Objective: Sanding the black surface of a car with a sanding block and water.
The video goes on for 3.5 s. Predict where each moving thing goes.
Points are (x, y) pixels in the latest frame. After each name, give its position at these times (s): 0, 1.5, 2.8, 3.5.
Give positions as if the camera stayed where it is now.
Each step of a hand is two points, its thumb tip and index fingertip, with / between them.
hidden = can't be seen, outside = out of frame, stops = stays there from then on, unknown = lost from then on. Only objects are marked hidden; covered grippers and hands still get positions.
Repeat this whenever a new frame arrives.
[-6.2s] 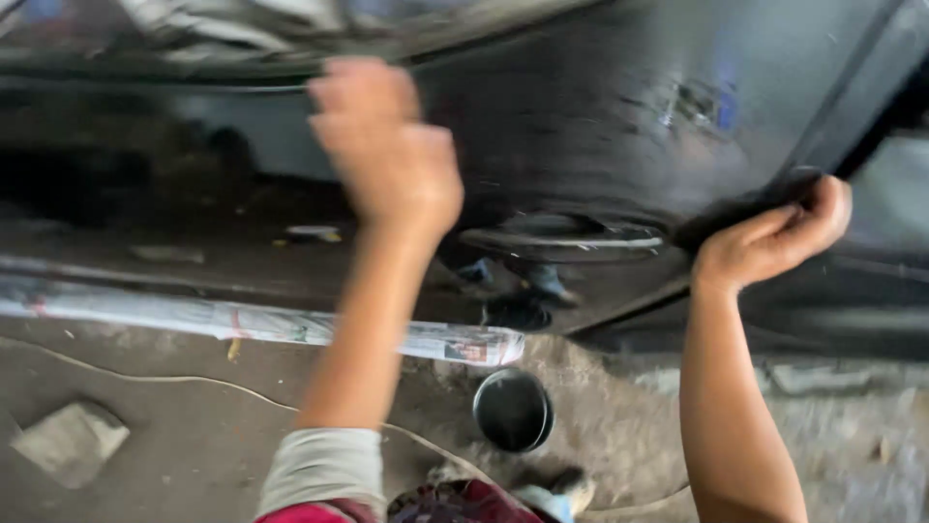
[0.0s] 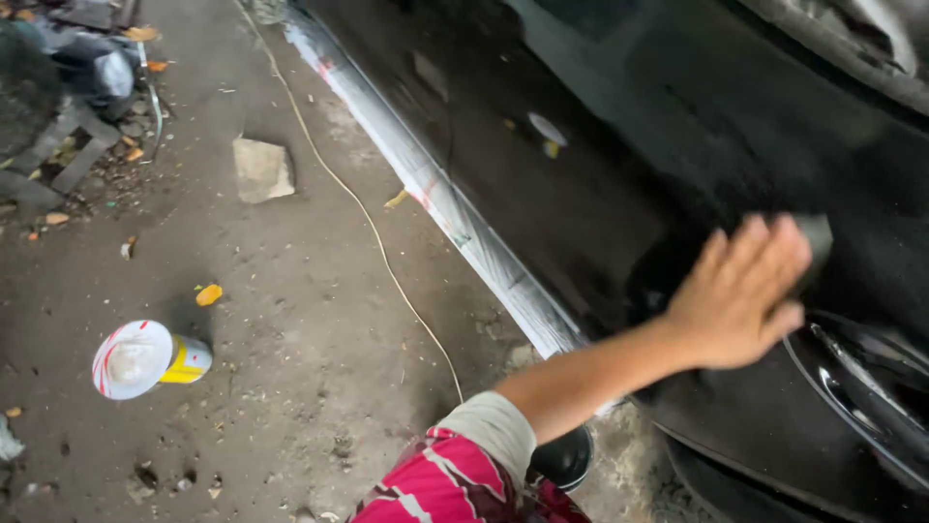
sanding block with gray sandpaper: (806, 243) (480, 288) outside outside
left hand: (796, 308)/(799, 239) (458, 253)/(464, 250) (554, 207)/(592, 188) (540, 190)/(575, 168)
right hand: (847, 325)/(852, 300) (452, 307)/(464, 315) outside outside

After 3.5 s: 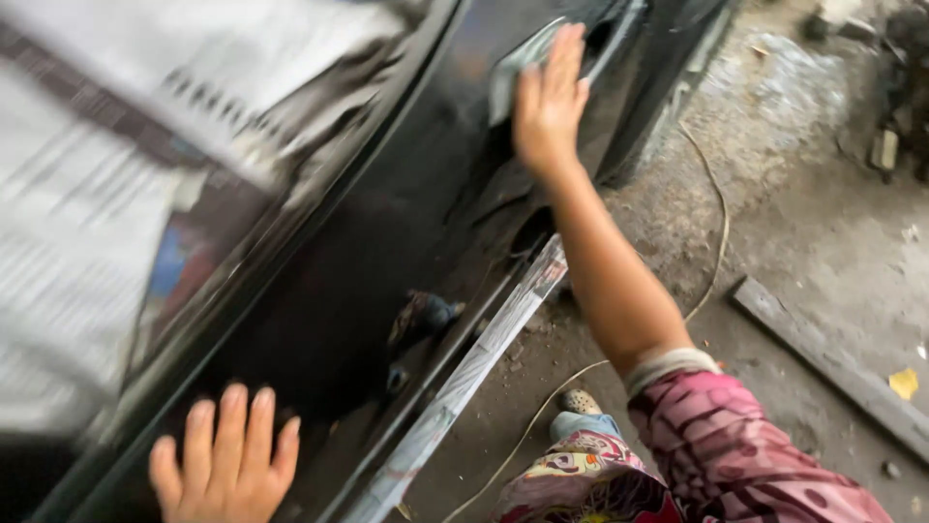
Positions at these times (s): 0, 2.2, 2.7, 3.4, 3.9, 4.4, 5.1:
sanding block with gray sandpaper: (523, 70) hidden hidden (192, 302) (223, 342) (249, 374) hidden
left hand: (291, 420)/(261, 390) outside/(212, 488) outside (233, 487)/(125, 473) (178, 487)/(88, 462) (171, 496)/(92, 488) (231, 465)/(176, 440)

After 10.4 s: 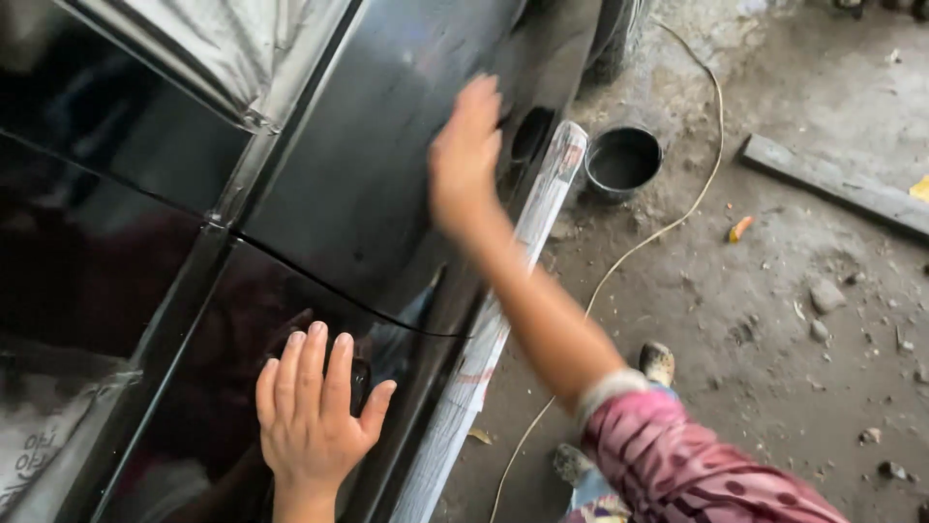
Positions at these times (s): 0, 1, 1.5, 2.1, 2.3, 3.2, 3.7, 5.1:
sanding block with gray sandpaper: (338, 207) (369, 182) (450, 116) outside outside (493, 10) (455, 50) hidden
left hand: (385, 376)/(341, 335) (395, 286)/(364, 237) (386, 256)/(349, 200) (384, 254)/(347, 204) (379, 246)/(343, 200) (379, 238)/(341, 190) (369, 241)/(330, 186) (387, 179)/(385, 143)
right hand: (449, 140)/(473, 93) (374, 240)/(365, 185) (432, 192)/(438, 126) outside outside (525, 12)/outside (440, 118)/(458, 41) (476, 145)/(507, 111)

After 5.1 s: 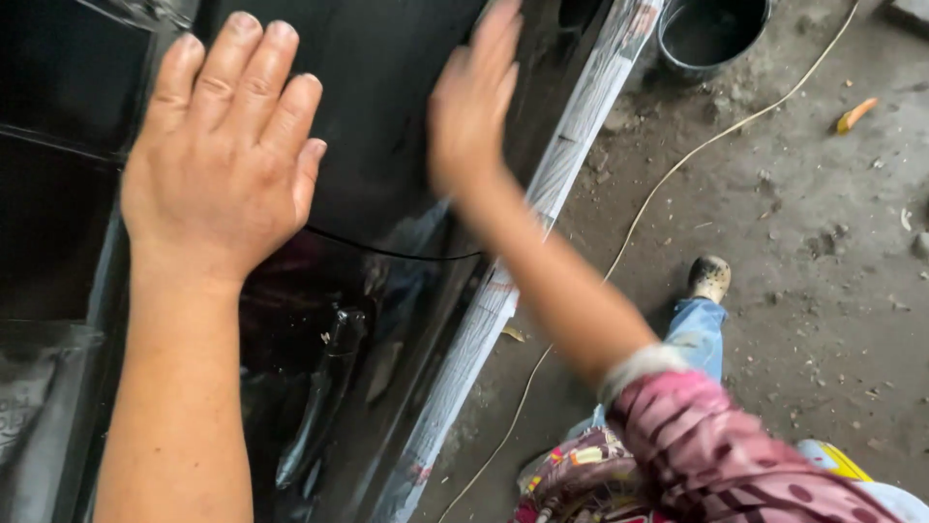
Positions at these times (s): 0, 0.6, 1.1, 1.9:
left hand: (309, 146)/(294, 93) (284, 117)/(278, 73) (284, 125)/(273, 73) (287, 159)/(258, 104)
right hand: (459, 63)/(501, 7) (406, 259)/(433, 202) (421, 273)/(446, 221) (457, 80)/(470, 26)

